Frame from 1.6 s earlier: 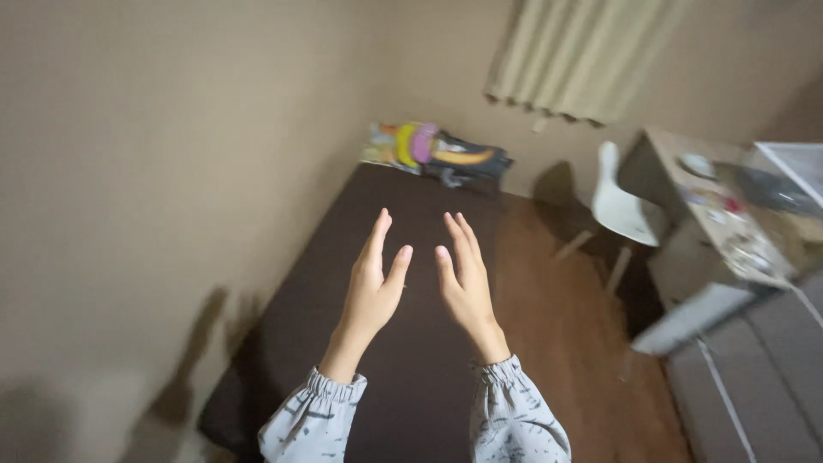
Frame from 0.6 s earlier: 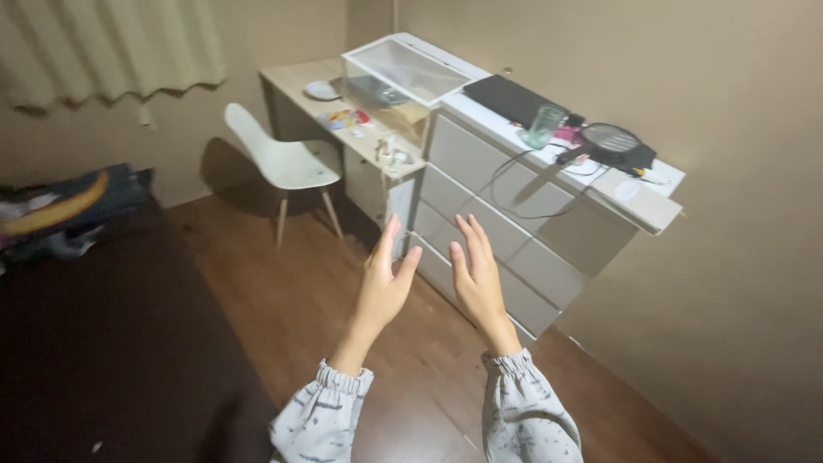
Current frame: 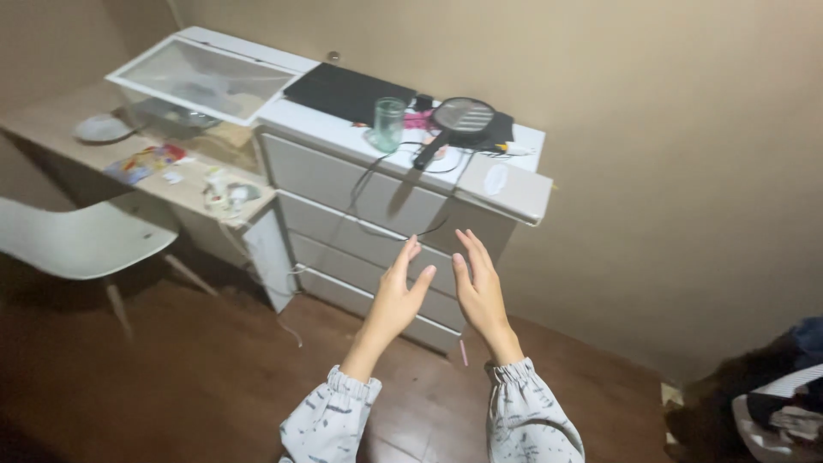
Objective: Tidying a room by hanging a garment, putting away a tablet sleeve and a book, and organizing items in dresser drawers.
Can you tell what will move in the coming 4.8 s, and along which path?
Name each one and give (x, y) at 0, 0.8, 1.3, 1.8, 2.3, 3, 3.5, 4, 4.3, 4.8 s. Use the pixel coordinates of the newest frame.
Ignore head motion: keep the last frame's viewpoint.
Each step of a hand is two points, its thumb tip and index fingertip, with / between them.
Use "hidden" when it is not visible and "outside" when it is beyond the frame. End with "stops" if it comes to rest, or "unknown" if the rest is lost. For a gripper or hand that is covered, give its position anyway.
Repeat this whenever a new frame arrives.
pale book with a white label: (504, 188) (504, 188) (469, 201) (449, 214) (406, 261) outside outside hidden hidden hidden
left hand: (431, 271)/(411, 235) (495, 198)/(467, 170) (472, 187)/(443, 165) (441, 197)/(412, 183) (392, 262)/(351, 247) outside unknown
right hand: (456, 256)/(458, 231) (520, 178)/(520, 165) (488, 167)/(484, 156) (471, 174)/(465, 169) (420, 213)/(405, 213) outside outside unknown

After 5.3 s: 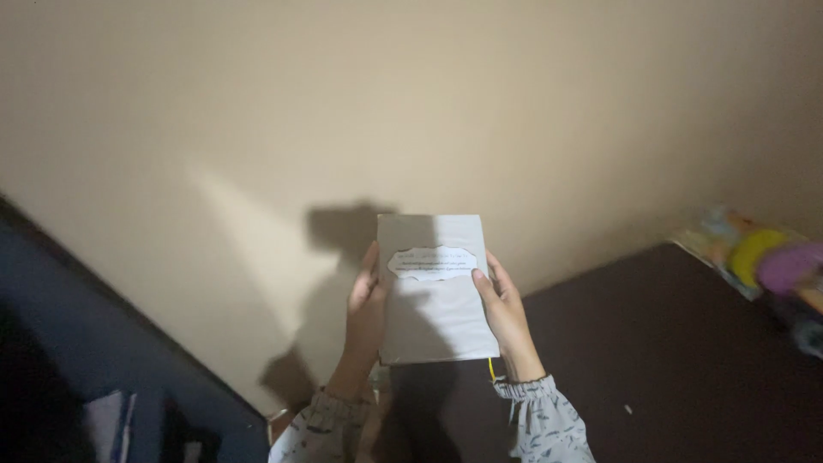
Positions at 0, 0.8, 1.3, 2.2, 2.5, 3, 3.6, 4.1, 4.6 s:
pale book with a white label: (435, 288) (427, 277) (443, 287) (244, 230) (190, 215) (174, 152) (185, 143) (331, 300) hidden
left hand: (383, 277)/(373, 247) (370, 303)/(327, 270) (394, 365)/(340, 334) (192, 362)/outside (168, 351)/outside (230, 305)/(164, 320) (202, 314)/(176, 321) (422, 265)/(424, 218) (454, 255)/(431, 223)
right hand: (475, 272)/(477, 251) (439, 250)/(415, 218) (410, 252)/(370, 212) (204, 195)/(243, 60) (224, 210)/(232, 48) (278, 313)/(136, 149) (238, 318)/(143, 151) (402, 245)/(384, 184) (461, 230)/(464, 187)

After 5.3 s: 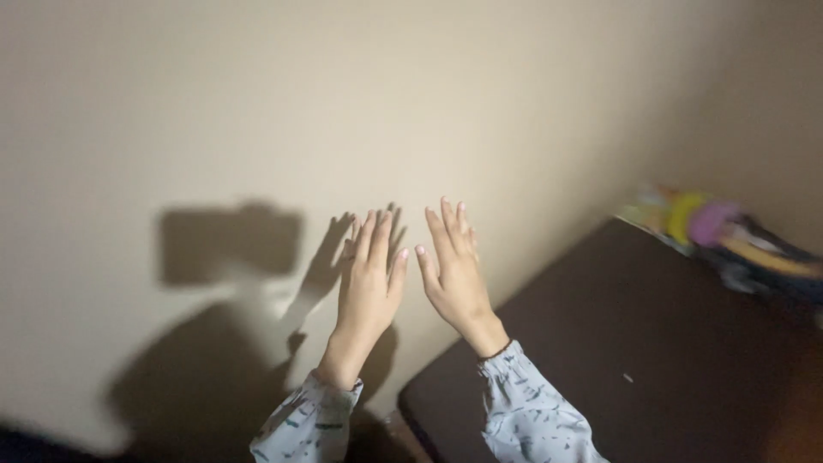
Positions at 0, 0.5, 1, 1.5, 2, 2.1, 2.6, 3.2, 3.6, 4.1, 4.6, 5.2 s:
left hand: (405, 254)/(386, 214) (632, 285)/(628, 249) outside outside unknown
right hand: (420, 249)/(430, 210) (643, 292)/(666, 263) outside outside unknown

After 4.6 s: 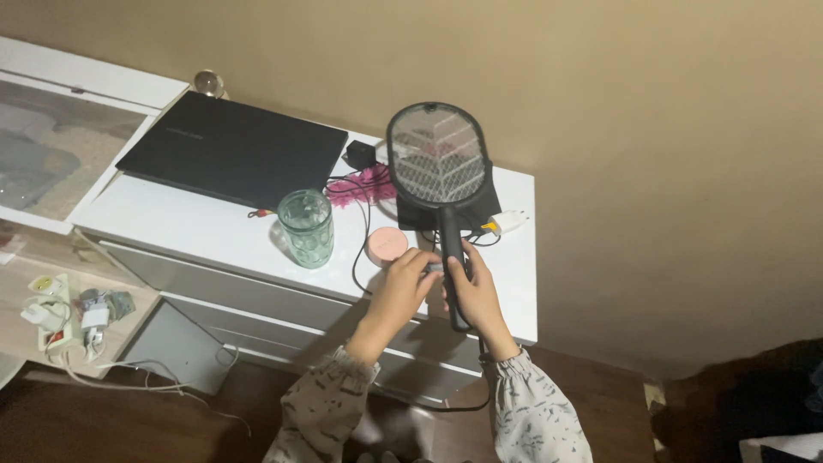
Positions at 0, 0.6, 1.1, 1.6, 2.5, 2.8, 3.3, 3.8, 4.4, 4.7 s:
black electric mosquito swatter: (444, 193) (477, 184) (464, 194) (429, 200) (194, 224) (14, 309) outside outside outside outside
black charging cable: (444, 409) (445, 434) (435, 436) (436, 416) (450, 394) hidden hidden hidden hidden hidden
left hand: (439, 274)/(437, 260) (436, 273)/(425, 242) (409, 277)/(414, 244) (400, 286)/(400, 257) (212, 346)/(201, 310) (24, 461)/(23, 419) outside outside outside outside
right hand: (450, 260)/(455, 240) (482, 262)/(486, 238) (471, 269)/(473, 245) (438, 278)/(442, 253) (222, 340)/(214, 300) (35, 452)/(28, 401) outside outside outside outside

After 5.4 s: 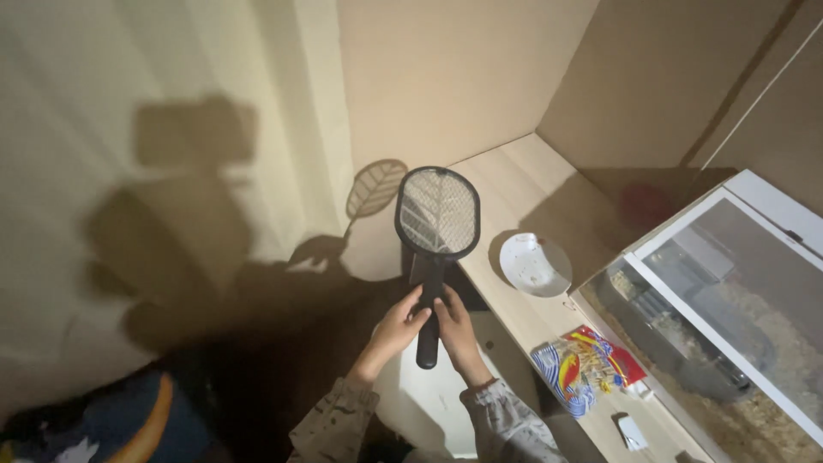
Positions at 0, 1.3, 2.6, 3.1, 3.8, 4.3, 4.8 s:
black electric mosquito swatter: (436, 250) (452, 242) (458, 230) (465, 230) stops
colorful snack packet: (586, 368) (586, 368) (586, 368) (586, 368) (559, 328) (572, 327) (578, 378)
left hand: (429, 312)/(422, 286) (428, 262)/(431, 254) (446, 254)/(447, 244) (489, 302)/(495, 298) (510, 345)/(511, 339) (531, 328)/(532, 330) (544, 365)/(543, 364)
right hand: (438, 300)/(438, 284) (433, 259)/(444, 249) (451, 269)/(456, 261) (520, 330)/(526, 325) (549, 371)/(567, 373) (564, 371)/(562, 370) (582, 404)/(631, 405)

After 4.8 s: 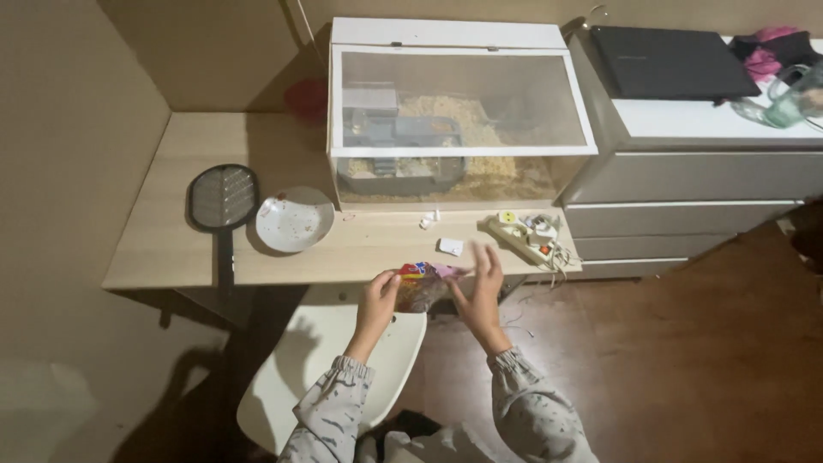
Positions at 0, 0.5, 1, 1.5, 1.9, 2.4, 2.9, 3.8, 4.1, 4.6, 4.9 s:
colorful snack packet: (423, 286) (482, 362) (610, 424) (693, 417) (706, 421) (710, 424) (696, 406) (714, 444) (708, 430) (700, 429) (707, 434)
left hand: (396, 275)/(396, 274) (465, 336)/(465, 328) (583, 363)/(578, 357) (645, 373)/(634, 371) (647, 373)/(631, 374) (668, 372)/(653, 366) (642, 361)/(626, 363) (694, 376)/(682, 374) (692, 373)/(682, 366) (682, 392)/(671, 379) (682, 385)/(671, 377)
right hand: (447, 278)/(475, 244) (489, 342)/(487, 336) (627, 376)/(624, 368) (696, 414)/(693, 399) (696, 410)/(701, 405) (695, 393)/(694, 386) (671, 400)/(692, 395) (681, 382)/(692, 382) (677, 384)/(680, 376) (671, 380)/(665, 380) (679, 398)/(683, 385)

